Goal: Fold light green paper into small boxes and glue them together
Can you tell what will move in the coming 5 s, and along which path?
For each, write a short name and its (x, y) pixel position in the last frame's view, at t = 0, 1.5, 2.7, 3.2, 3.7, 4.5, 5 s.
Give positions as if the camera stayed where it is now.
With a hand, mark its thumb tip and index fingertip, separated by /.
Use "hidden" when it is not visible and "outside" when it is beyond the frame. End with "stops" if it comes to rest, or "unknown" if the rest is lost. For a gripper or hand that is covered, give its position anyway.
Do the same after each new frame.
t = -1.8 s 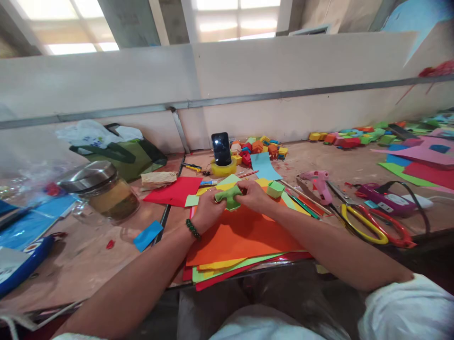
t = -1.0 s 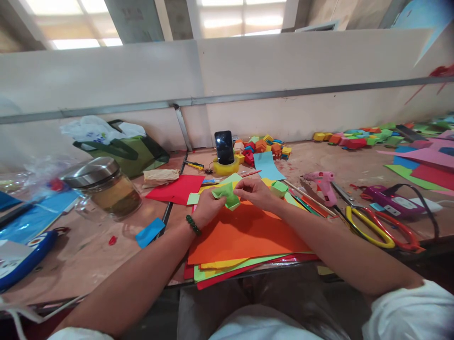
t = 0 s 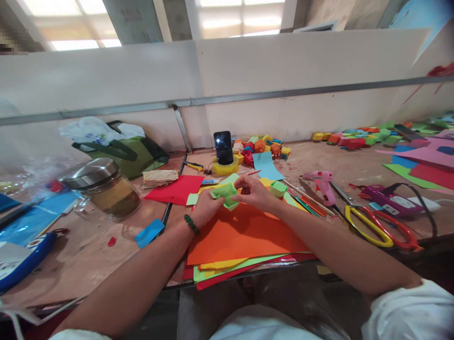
right hand: (232, 198)/(234, 190) (238, 198)/(233, 193) (235, 192)/(237, 193) (236, 193)/(231, 192) (233, 196)/(227, 183) (231, 198)/(229, 199) (232, 192)/(231, 191)

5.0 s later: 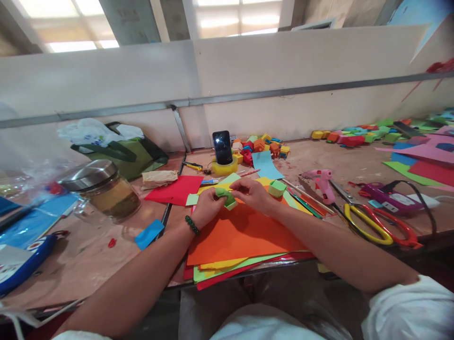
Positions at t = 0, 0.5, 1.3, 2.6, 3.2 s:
light green paper box: (226, 197) (226, 199) (230, 200) stops
left hand: (228, 197)/(228, 200) (230, 199)/(231, 201) (228, 200)/(228, 176) (233, 194)/(229, 206) (233, 203)/(235, 208)
right hand: (231, 192)/(230, 190) (231, 195)/(232, 197) (234, 201)/(233, 201) (239, 201)/(234, 193) (238, 199)/(234, 193)

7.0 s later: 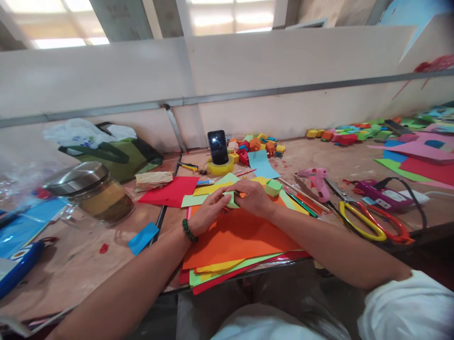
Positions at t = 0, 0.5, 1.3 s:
left hand: (234, 195)/(238, 190) (239, 206)/(240, 188) (238, 208)/(240, 196)
right hand: (233, 194)/(224, 192) (235, 193)/(229, 193) (233, 195)/(231, 199)

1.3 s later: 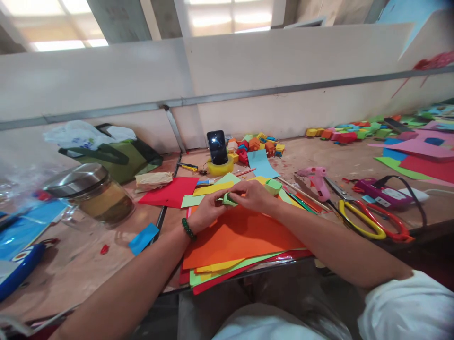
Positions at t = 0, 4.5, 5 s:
light green paper box: (229, 199) (288, 221) (281, 221)
right hand: (233, 194)/(230, 198) (297, 206)/(283, 206) (290, 209)/(279, 214)

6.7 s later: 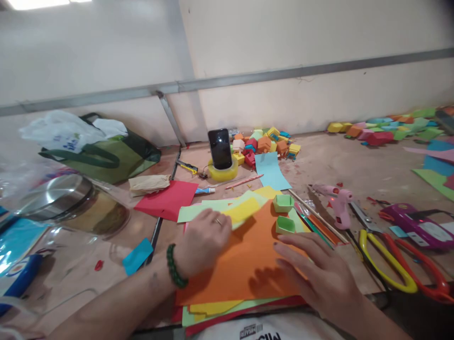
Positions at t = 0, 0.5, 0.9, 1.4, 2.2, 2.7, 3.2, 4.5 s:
yellow paper strip: (240, 212) (234, 222) (236, 216) stops
light green paper strip: (244, 201) (245, 210) (246, 209) (238, 227) (254, 266) (253, 257) (255, 257) (258, 259)
left hand: (221, 221)/(226, 221) (214, 227)/(221, 209) (223, 235)/(225, 237) (213, 228)/(216, 235) (233, 288)/(240, 284) (230, 257)/(227, 267) (234, 249)/(228, 262) (236, 272)/(253, 266)
right hand: (282, 253)/(266, 247) (261, 258)/(252, 258) (261, 257)/(250, 257) (271, 261)/(259, 253) (279, 281)/(266, 277) (279, 261)/(279, 268) (279, 252)/(280, 256) (272, 277)/(263, 273)

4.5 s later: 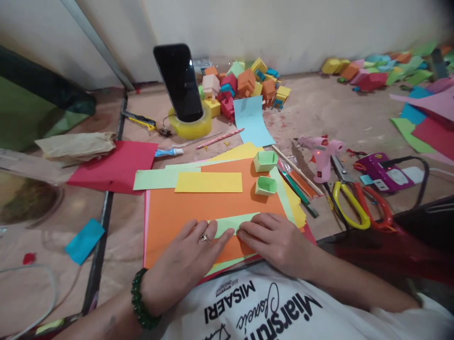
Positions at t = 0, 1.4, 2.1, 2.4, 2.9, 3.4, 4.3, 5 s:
light green paper strip: (233, 225) (230, 226) (228, 222) (227, 220) (228, 221) (227, 223) (243, 218) (221, 225)
left hand: (209, 241)/(228, 231) (205, 240)/(213, 239) (202, 231)/(205, 236) (202, 230)/(204, 229) (202, 231)/(210, 221) (186, 250)/(207, 238) (229, 261)/(227, 265) (206, 239)/(212, 237)
right hand: (248, 240)/(239, 236) (268, 225)/(255, 222) (256, 222)/(255, 228) (257, 221)/(255, 229) (258, 220)/(247, 220) (266, 234)/(253, 233) (252, 229)/(247, 193) (239, 234)/(231, 232)

